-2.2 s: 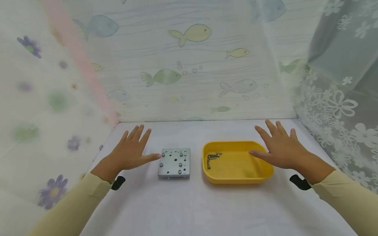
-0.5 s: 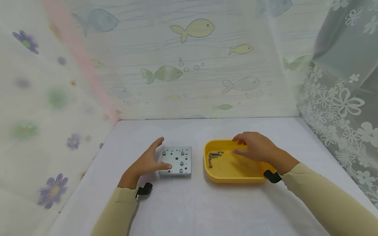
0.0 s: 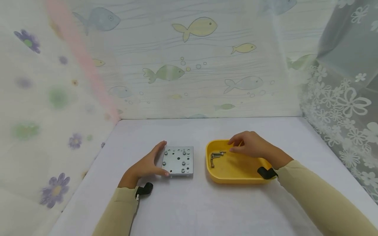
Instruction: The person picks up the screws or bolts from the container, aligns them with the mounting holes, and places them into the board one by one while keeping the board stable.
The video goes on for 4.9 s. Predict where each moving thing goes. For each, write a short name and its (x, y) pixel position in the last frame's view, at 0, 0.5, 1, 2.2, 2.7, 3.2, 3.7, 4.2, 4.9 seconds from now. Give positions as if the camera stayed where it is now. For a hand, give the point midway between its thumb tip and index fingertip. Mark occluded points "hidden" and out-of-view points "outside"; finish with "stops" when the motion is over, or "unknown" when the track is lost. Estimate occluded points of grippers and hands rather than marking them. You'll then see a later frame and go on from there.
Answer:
long silver bolt: (217, 154) (217, 154) (217, 154) (218, 154) (218, 153) (218, 146) (210, 137) (202, 140) (190, 150)
right hand: (227, 148) (223, 152) (221, 154) (221, 156) (222, 154) (222, 146) (215, 137) (204, 139) (192, 146)

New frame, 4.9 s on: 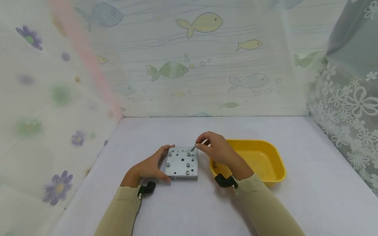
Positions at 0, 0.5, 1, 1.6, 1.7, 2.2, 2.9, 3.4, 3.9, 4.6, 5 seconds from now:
long silver bolt: (193, 148) (188, 153) (184, 157) stops
right hand: (195, 145) (187, 150) (184, 153) (182, 155) (182, 156) (181, 158) (181, 159) (182, 158) (183, 154) (195, 149) (204, 147)

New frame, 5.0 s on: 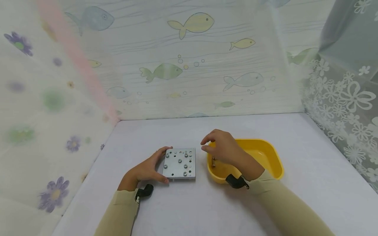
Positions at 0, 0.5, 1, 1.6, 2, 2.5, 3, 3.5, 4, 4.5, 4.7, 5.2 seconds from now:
medium silver bolt: (213, 163) (213, 163) (213, 163) (213, 163) (213, 164) (216, 167) (217, 167) (216, 163) (216, 159) (216, 155) stops
right hand: (200, 148) (209, 148) (215, 153) (213, 162) (213, 165) (214, 168) (214, 168) (215, 167) (217, 163) (216, 157) (216, 155) (213, 153)

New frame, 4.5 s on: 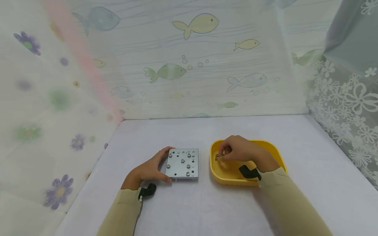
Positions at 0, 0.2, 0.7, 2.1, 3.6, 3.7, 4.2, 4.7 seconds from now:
medium silver bolt: (219, 155) (219, 155) (218, 154) (197, 162) (192, 169) stops
right hand: (220, 158) (219, 155) (217, 153) (195, 163) (189, 167) (189, 167) (189, 169) (190, 170)

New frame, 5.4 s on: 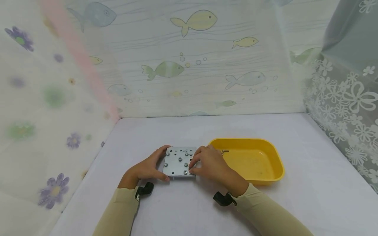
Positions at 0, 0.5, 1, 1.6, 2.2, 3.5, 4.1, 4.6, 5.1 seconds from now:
right hand: (188, 171) (189, 171) (188, 170) (196, 154) (211, 146) (221, 152) (224, 153) stops

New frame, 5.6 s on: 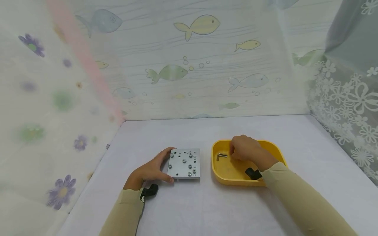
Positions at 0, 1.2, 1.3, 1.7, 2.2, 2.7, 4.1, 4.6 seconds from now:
short silver screw: hidden (221, 144) (219, 145) (213, 145) (205, 148) (199, 152) (183, 167) (180, 172)
right hand: (229, 156) (219, 142) (217, 143) (212, 143) (204, 146) (198, 150) (182, 166) (179, 170)

